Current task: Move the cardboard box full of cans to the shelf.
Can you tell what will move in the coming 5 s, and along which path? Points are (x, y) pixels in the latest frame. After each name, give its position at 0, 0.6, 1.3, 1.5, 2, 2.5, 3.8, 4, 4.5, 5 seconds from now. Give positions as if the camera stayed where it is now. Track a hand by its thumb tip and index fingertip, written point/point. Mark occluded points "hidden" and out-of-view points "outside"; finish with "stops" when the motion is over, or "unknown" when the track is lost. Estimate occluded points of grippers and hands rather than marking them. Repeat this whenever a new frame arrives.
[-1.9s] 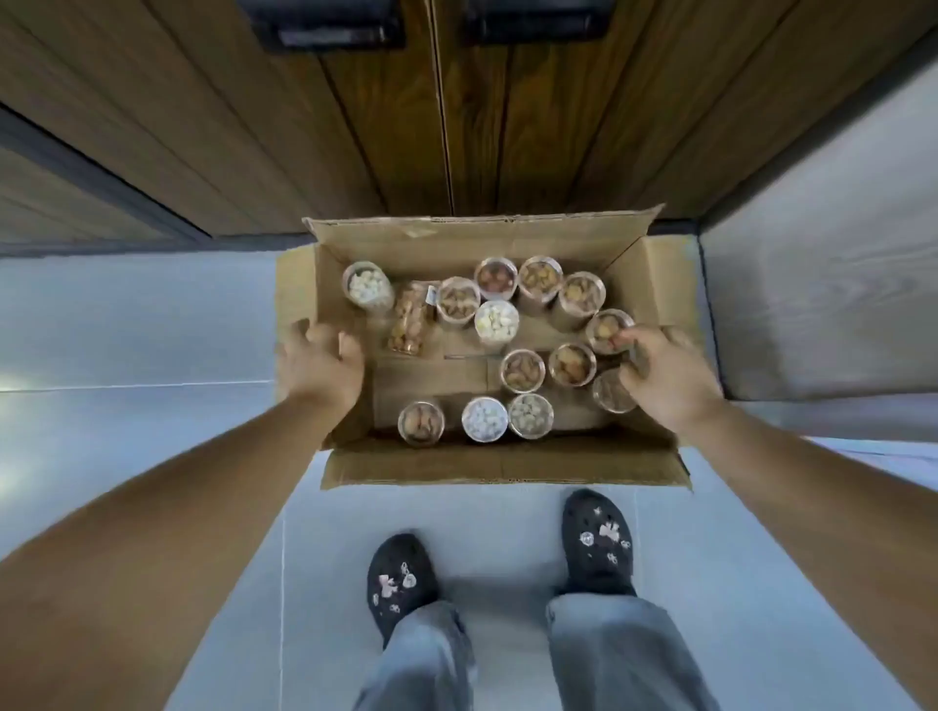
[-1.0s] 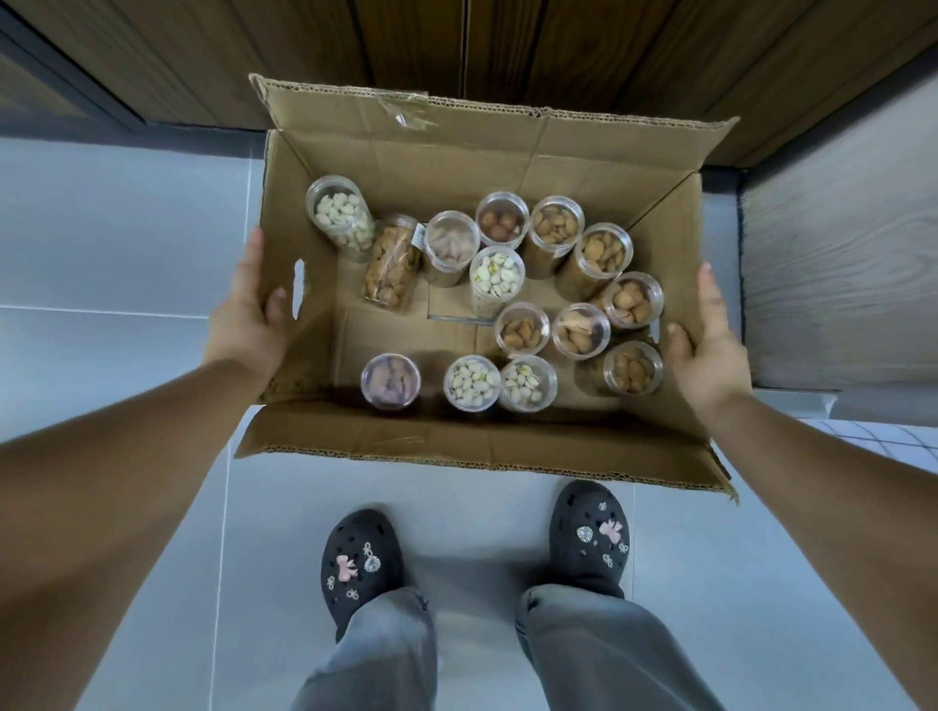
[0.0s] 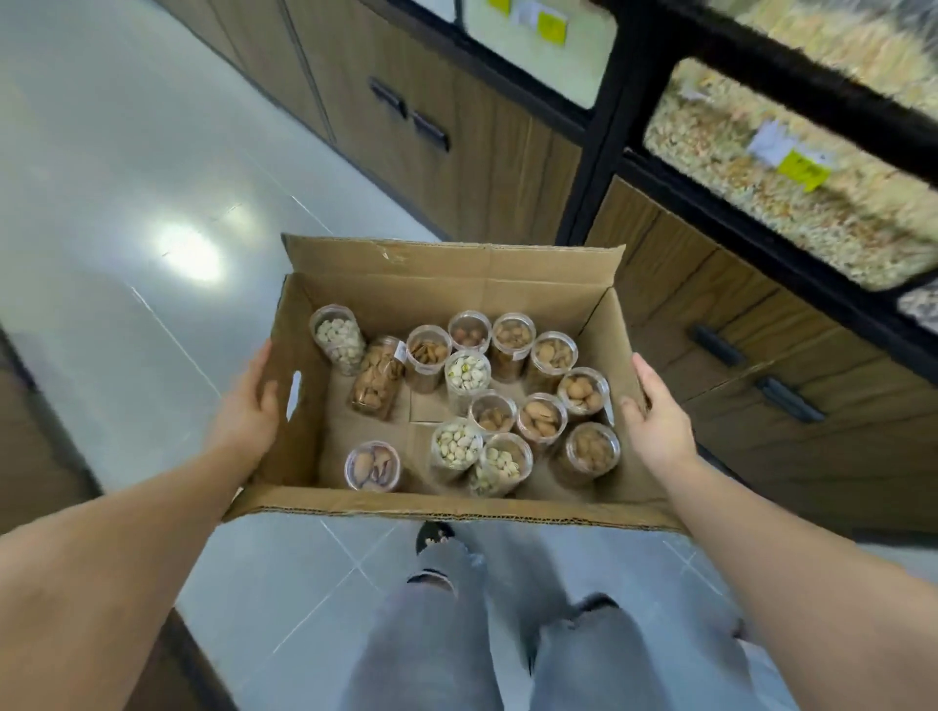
open cardboard box: (454, 388) (254, 259) (47, 114) outside outside outside outside outside outside outside
clear can of pistachios: (456, 449) (268, 305) (67, 139) outside outside outside outside outside outside outside
clear can of pistachios: (500, 465) (317, 297) (109, 121) (43, 77) outside outside outside outside outside outside
clear can of pistachios: (339, 339) (113, 270) outside outside outside outside outside outside outside outside
clear can of pistachios: (467, 378) (264, 251) (55, 114) outside outside outside outside outside outside outside
clear can of walnuts: (374, 468) (213, 365) (44, 216) outside outside outside outside outside outside outside
clear can of almonds: (492, 415) (303, 272) (100, 125) (39, 82) outside outside outside outside outside outside
left hand: (274, 382)/(271, 339) (46, 316)/(29, 282) outside outside outside outside outside outside outside outside
right hand: (627, 400)/(634, 356) (411, 192)/(400, 156) (158, 32)/(146, 13) outside outside outside outside outside outside outside

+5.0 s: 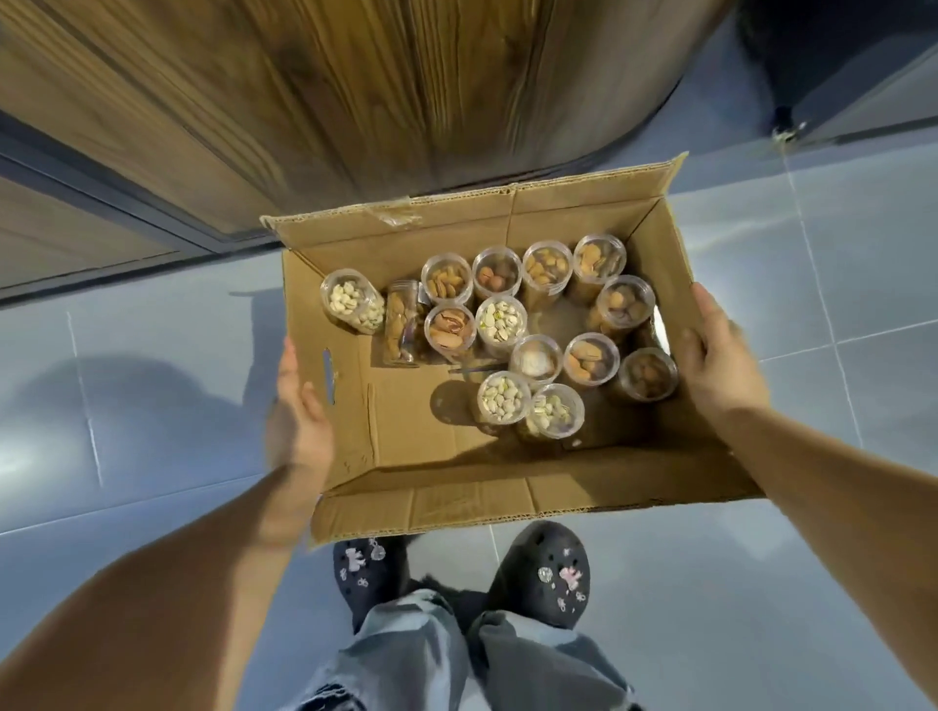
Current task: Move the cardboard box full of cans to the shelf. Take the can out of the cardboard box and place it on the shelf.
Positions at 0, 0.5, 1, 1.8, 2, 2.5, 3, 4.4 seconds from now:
clear can of walnuts: (450, 331) (462, 317) stops
left hand: (302, 386)/(278, 339) (384, 402)/(376, 342) (486, 418)/(531, 373) outside unknown
right hand: (688, 335)/(695, 287) (650, 342)/(656, 299) (535, 439)/(567, 388) unknown

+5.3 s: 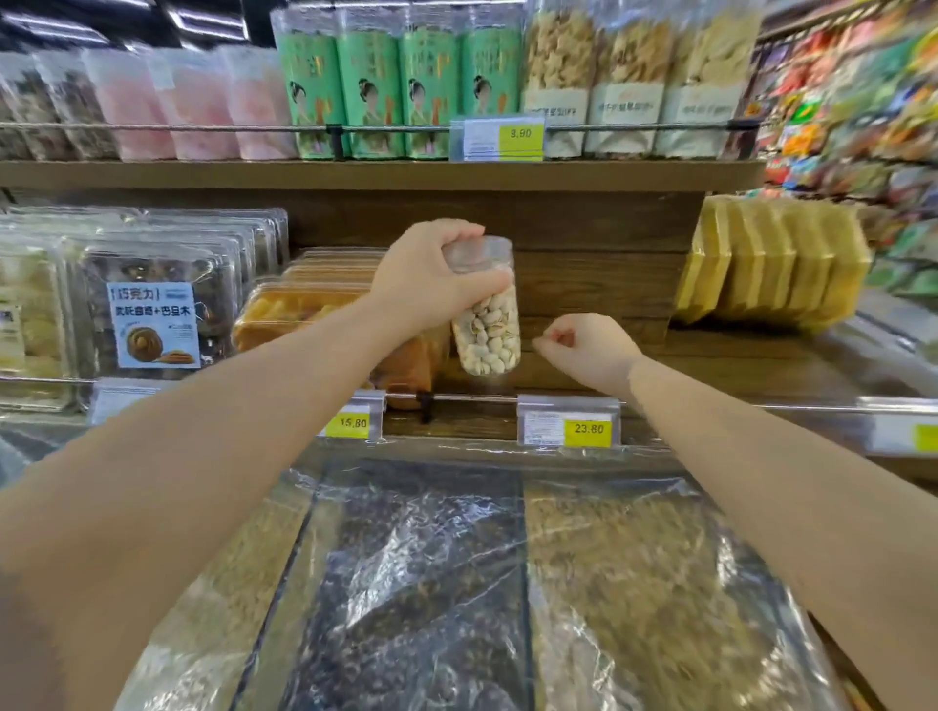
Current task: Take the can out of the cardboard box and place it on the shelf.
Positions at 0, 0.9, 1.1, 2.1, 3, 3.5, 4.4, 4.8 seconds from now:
clear can of pistachios: (484, 308) (488, 367) (480, 390) stops
left hand: (509, 271)/(487, 226) (528, 337)/(518, 308) (551, 382)/(547, 374) unknown
right hand: (534, 339)/(537, 351) (578, 392)/(572, 380) (610, 409)/(616, 397) unknown

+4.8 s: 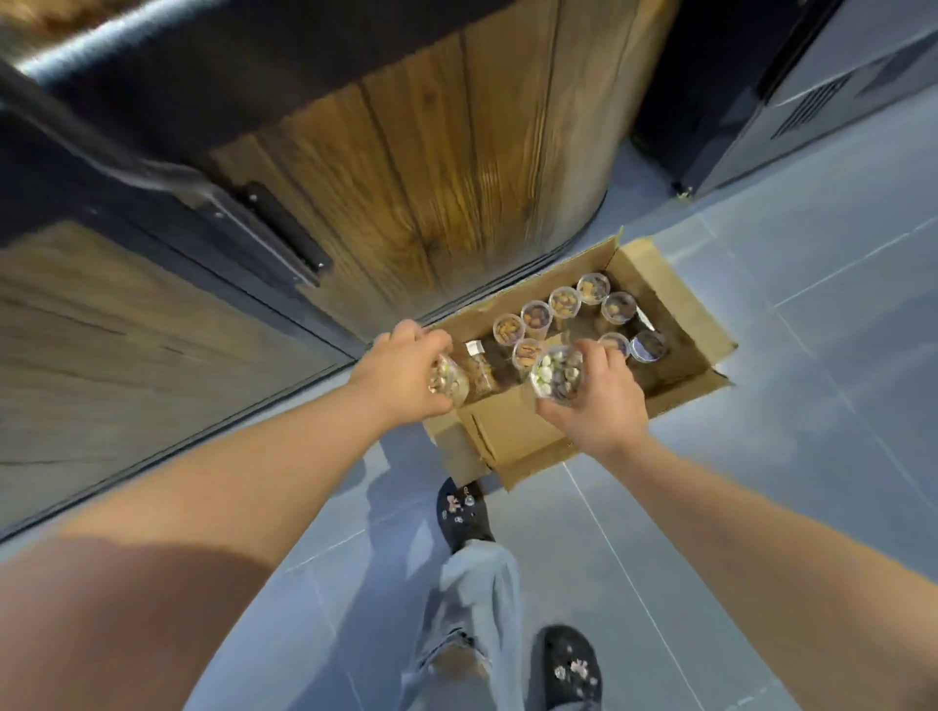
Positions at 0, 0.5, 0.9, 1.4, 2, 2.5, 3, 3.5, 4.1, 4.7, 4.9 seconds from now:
clear can of pistachios: (447, 380) outside hidden hidden hidden hidden hidden hidden hidden hidden hidden
clear can of pistachios: (555, 375) (248, 573) hidden hidden hidden hidden hidden hidden hidden hidden hidden
left hand: (449, 400)/(449, 348) outside unknown
right hand: (536, 401)/(572, 350) outside unknown

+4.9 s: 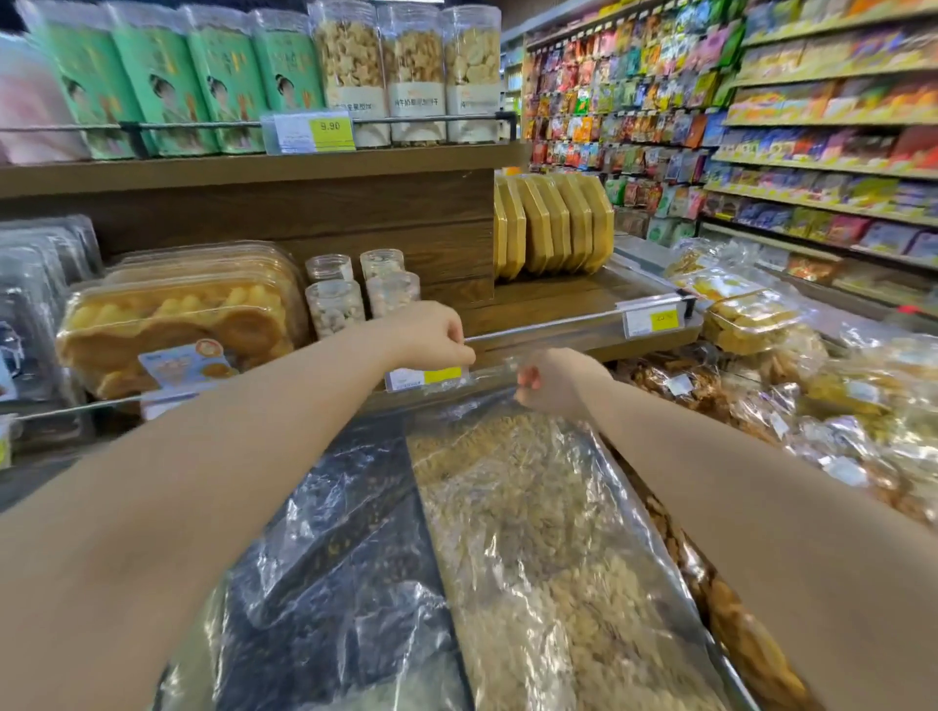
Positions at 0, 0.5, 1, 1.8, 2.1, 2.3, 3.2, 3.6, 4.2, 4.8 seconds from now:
left hand: (472, 355)/(460, 358) outside outside outside outside outside outside outside unknown
right hand: (519, 388)/(519, 387) (675, 664)/(705, 672) unknown

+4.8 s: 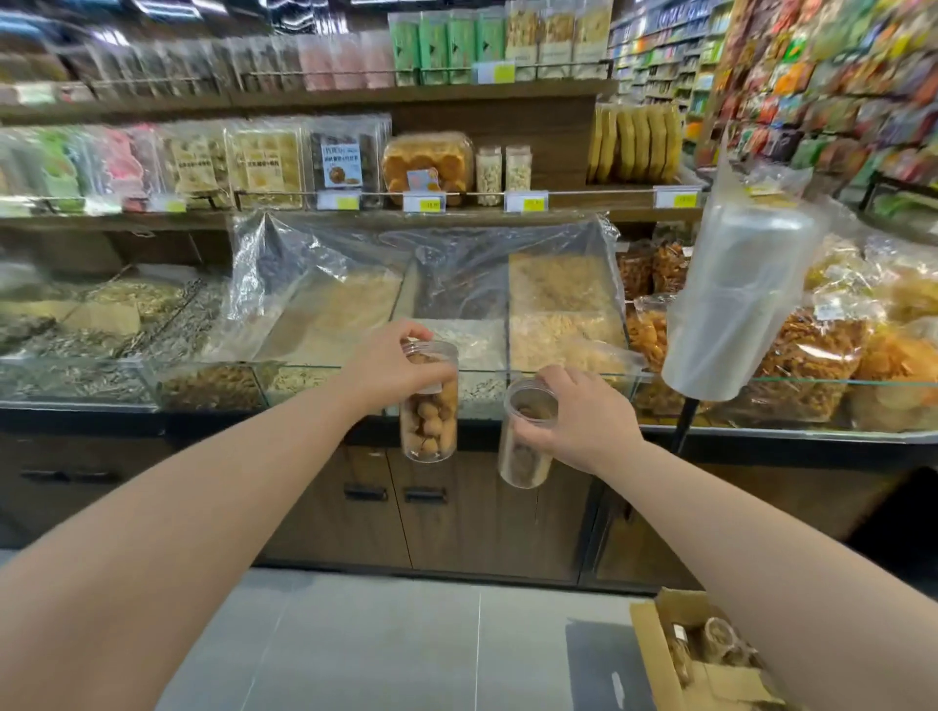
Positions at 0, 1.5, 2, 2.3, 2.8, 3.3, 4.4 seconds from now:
clear can of walnuts: (429, 403) (503, 142) (514, 146) (515, 150) (545, 140) (551, 159) (514, 158)
clear can of almonds: (528, 434) (561, 151) (547, 160) (546, 168) (547, 161) stops
left hand: (458, 370)/(435, 335) (516, 119)/(513, 109) (524, 128)/(523, 121) (525, 136)/(524, 129) (560, 124)/(555, 113) (573, 153)/(556, 151) (523, 319)/(526, 321)
right hand: (508, 413)/(532, 370) (549, 125)/(566, 120) (538, 142)/(553, 136) (546, 154)/(554, 145) (567, 194)/(574, 203) (572, 212)/(582, 218) (563, 287)/(562, 286)

